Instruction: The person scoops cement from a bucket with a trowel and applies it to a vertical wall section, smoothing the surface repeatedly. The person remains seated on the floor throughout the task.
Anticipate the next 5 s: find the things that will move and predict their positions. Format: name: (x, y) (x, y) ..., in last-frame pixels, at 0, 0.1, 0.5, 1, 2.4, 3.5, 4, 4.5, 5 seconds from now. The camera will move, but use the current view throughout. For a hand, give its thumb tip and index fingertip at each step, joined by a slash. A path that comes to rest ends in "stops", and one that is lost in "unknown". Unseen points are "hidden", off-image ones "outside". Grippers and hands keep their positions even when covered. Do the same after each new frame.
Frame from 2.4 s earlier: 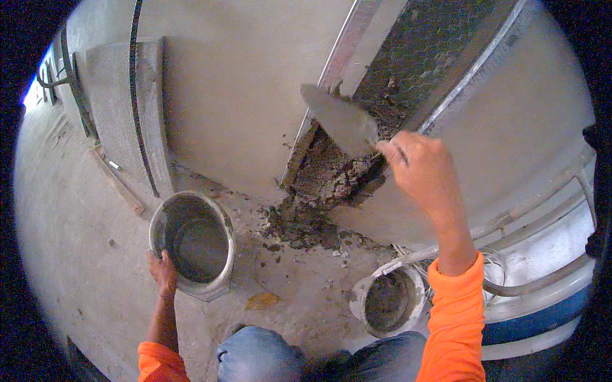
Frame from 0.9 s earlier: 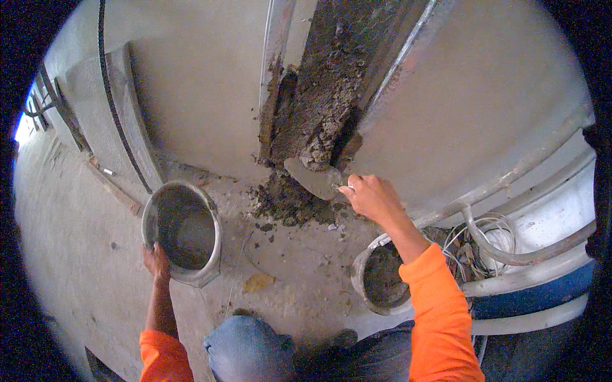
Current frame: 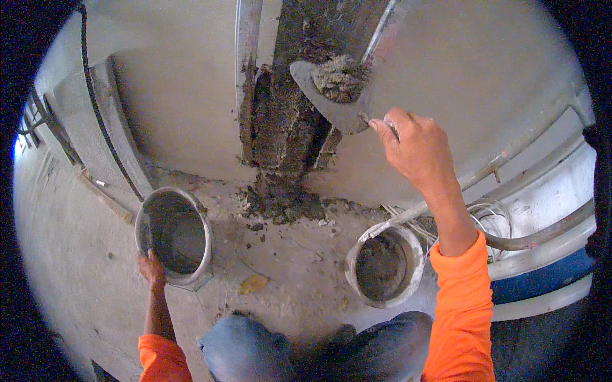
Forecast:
metal mason's trowel: (338, 105) (338, 108) (290, 262) (342, 185) (286, 203) (303, 157) (305, 173) (423, 117) (323, 136)
right hand: (375, 125)/(393, 127) (376, 132)/(394, 134) (341, 253)/(347, 245) (367, 189)/(370, 192) (304, 208)/(313, 204) (333, 170)/(346, 168) (344, 188)/(360, 187) (399, 158)/(392, 167) (359, 157)/(374, 159)

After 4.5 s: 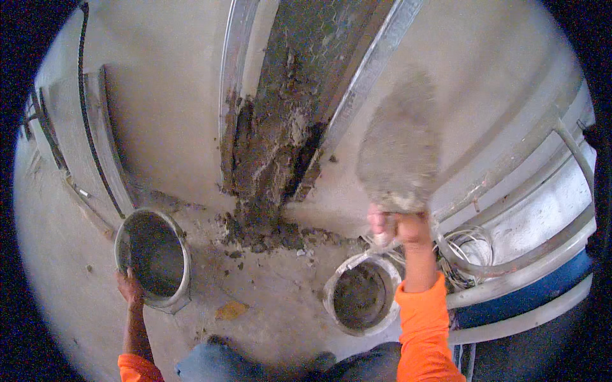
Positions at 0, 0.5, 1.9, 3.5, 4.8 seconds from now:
metal mason's trowel: (399, 158) (302, 171) (285, 235) (375, 287) (372, 296)
left hand: (128, 267)/(124, 269) (128, 270)/(122, 267) (203, 238)/(195, 230) (132, 266)/(133, 269) (121, 260)/(120, 259)
right hand: (373, 197)/(366, 205) (335, 192)/(350, 194) (301, 271)/(320, 269) (389, 301)/(392, 299) (383, 308)/(384, 307)

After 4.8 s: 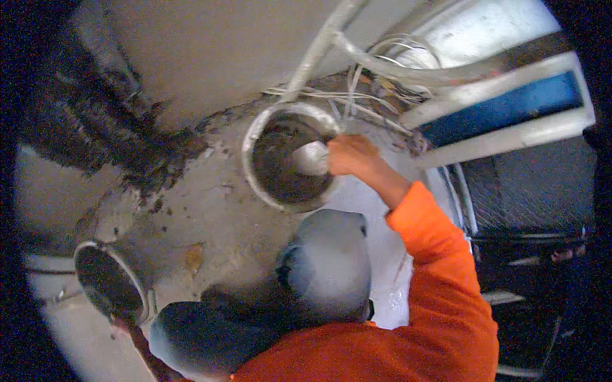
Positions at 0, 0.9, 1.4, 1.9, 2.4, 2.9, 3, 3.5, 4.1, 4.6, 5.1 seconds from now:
metal mason's trowel: (312, 159) (290, 174) (292, 170) (299, 179) (299, 181) (289, 169) (278, 173) (212, 226) (147, 136) (161, 136) (169, 132)
right hand: (333, 167)/(335, 164) (318, 169)/(326, 168) (318, 183)/(322, 182) (324, 176)/(330, 171) (324, 181)/(337, 179) (326, 177)/(331, 174) (312, 180)/(318, 173) (257, 207)/(257, 192) (186, 118)/(198, 110) (189, 123)/(200, 111) (198, 118)/(209, 109)

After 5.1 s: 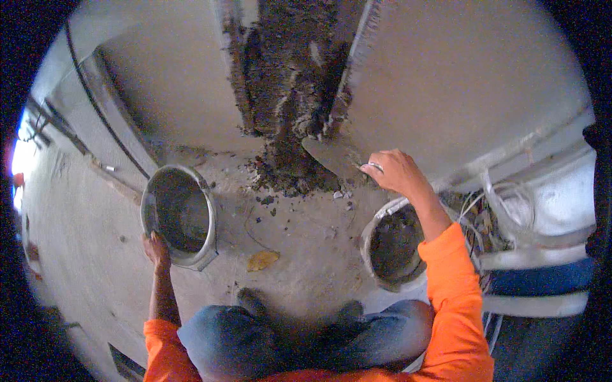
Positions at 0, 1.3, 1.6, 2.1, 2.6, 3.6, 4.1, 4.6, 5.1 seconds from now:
metal mason's trowel: (337, 159) (343, 168) (351, 167) (331, 188) (333, 190) (337, 192) (333, 170) (346, 168) (367, 128)
left hand: (152, 232)/(151, 234) (161, 226)/(156, 228) (164, 226)/(162, 228) (156, 232)/(153, 232) stops
right hand: (366, 168)/(375, 166) (361, 175)/(368, 175) (369, 178)/(374, 177) (361, 195)/(371, 191) (372, 210)/(370, 209) (356, 190)/(362, 187) (351, 174)/(359, 176) (371, 180)/(381, 180) (386, 163)/(389, 173)

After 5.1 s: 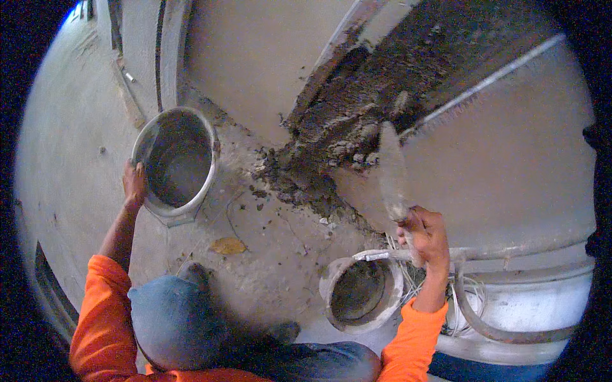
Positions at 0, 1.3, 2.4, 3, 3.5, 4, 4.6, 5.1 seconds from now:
metal mason's trowel: (394, 180) (405, 172) (328, 190) (360, 159) (398, 138) (315, 257) (375, 220) (381, 301)
right hand: (395, 216)/(392, 226) (430, 200)/(437, 205) (354, 206)/(363, 212) (387, 183)/(396, 191) (424, 176)/(433, 184) (387, 270)/(395, 263) (384, 266)/(393, 261) (389, 325)/(397, 318)

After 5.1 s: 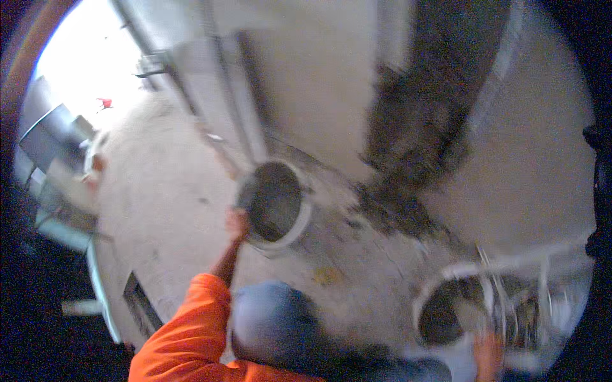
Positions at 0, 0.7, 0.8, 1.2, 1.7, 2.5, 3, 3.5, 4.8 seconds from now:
metal mason's trowel: (471, 315) (453, 299) (439, 314) (452, 303) (437, 315) (445, 299) (397, 305) (451, 193) (450, 202)
left hand: (243, 211)/(236, 208) (231, 204)/(227, 206) (231, 203)/(227, 205) (234, 205)/(226, 203) (233, 205)/(230, 205) (235, 207)/(230, 204) (240, 207)/(235, 206) stops
right hand: (476, 340)/(485, 332) (453, 324)/(458, 323) (450, 329)/(455, 329) (454, 326)/(458, 326) (443, 328)/(448, 329) (455, 318)/(463, 319) (460, 325)/(460, 315) (486, 212)/(494, 216) (474, 201)/(478, 206)

